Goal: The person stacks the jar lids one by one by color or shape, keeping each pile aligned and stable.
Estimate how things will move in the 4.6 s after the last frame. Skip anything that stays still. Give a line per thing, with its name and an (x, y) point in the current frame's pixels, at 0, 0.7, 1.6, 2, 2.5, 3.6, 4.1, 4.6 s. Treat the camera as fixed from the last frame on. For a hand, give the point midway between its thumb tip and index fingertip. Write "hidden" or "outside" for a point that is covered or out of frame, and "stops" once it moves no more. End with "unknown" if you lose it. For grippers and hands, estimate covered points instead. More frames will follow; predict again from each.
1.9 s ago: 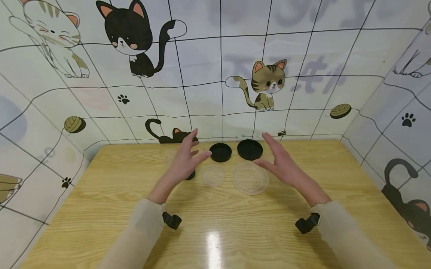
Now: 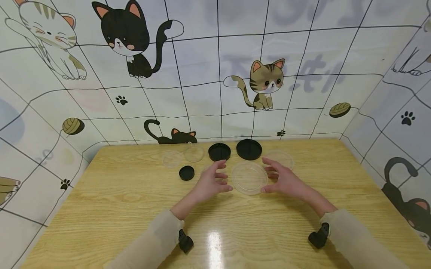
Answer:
large clear plastic lid: (249, 179) (249, 179) (254, 185) (255, 187) (255, 188) (243, 186) (221, 196) (203, 200)
left hand: (232, 174) (237, 179) (242, 187) (242, 189) (241, 190) (229, 187) (207, 198) (189, 202)
right hand: (265, 174) (266, 177) (270, 185) (271, 187) (270, 188) (260, 186) (239, 195) (220, 198)

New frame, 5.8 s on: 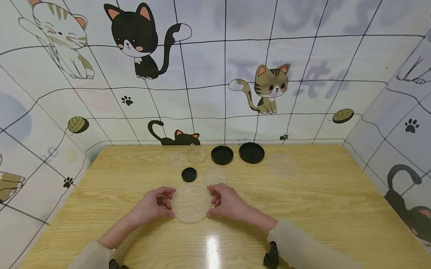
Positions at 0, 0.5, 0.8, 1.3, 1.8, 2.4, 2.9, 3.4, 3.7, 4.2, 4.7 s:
left hand: (178, 203) (176, 201) (173, 196) (189, 181) (215, 166) (252, 159) (260, 162) (270, 167) (272, 166) stops
right hand: (210, 201) (211, 201) (218, 198) (245, 181) (277, 162) (291, 160) (294, 159) (296, 160) (295, 162) (293, 164) (293, 167)

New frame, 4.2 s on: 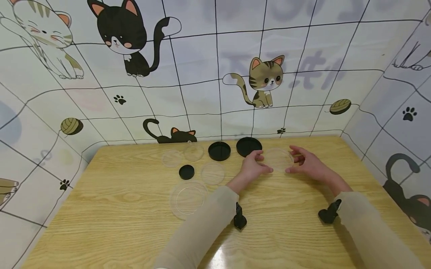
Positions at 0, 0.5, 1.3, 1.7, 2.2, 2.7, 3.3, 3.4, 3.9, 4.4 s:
medium-large clear plastic lid: (279, 159) (279, 162) (281, 166) (282, 166) (276, 167) (265, 170) (249, 176) (245, 178) (224, 187) (205, 190)
left hand: (271, 160) (271, 163) (274, 166) (275, 166) (268, 167) (258, 170) (239, 176) (235, 179) (215, 189) (195, 193)
right hand: (291, 158) (291, 161) (291, 166) (293, 166) (287, 168) (277, 170) (261, 175) (257, 177) (236, 186) (216, 189)

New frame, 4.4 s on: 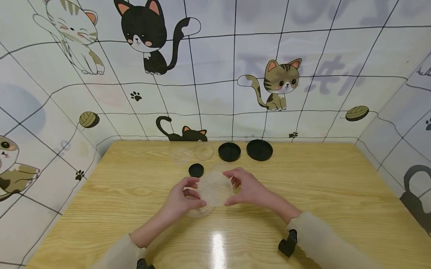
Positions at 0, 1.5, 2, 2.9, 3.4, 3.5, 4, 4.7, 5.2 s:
medium-large clear plastic lid: (215, 189) (196, 195) stops
left hand: (205, 191) (186, 198) (186, 199) (185, 193) (194, 177) (199, 174) (218, 153) (219, 154) (215, 165)
right hand: (226, 189) (206, 194) (206, 194) (207, 192) (226, 180) (232, 177) (255, 164) (253, 162) (243, 169)

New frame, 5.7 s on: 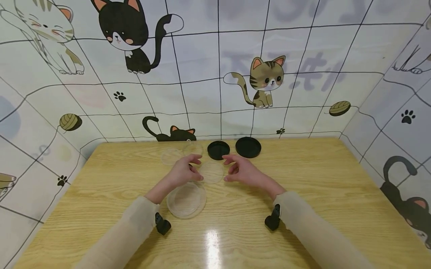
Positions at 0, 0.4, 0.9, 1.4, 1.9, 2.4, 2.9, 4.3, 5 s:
medium clear plastic lid: (212, 173) (214, 172) (219, 171) (220, 170) (220, 170) (221, 168) (216, 169) (182, 192) (182, 195)
left hand: (204, 167) (207, 168) (213, 170) (214, 171) (215, 170) (216, 168) (210, 169) (176, 196) (175, 198)
right hand: (226, 168) (225, 169) (230, 169) (231, 170) (231, 170) (232, 168) (229, 168) (193, 191) (191, 193)

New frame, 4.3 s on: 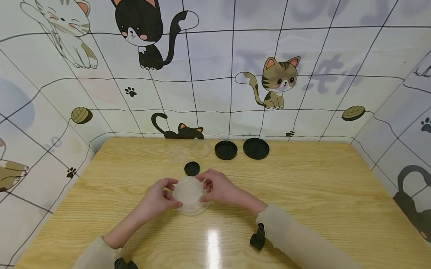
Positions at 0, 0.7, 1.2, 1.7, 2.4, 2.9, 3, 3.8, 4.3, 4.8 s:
left hand: (182, 194) (181, 196) (180, 190) (179, 168) (185, 152) (189, 148) (189, 147) (194, 146) (196, 147) (193, 150)
right hand: (200, 190) (198, 192) (201, 186) (211, 167) (215, 147) (215, 143) (214, 143) (209, 145) (208, 147) (204, 149)

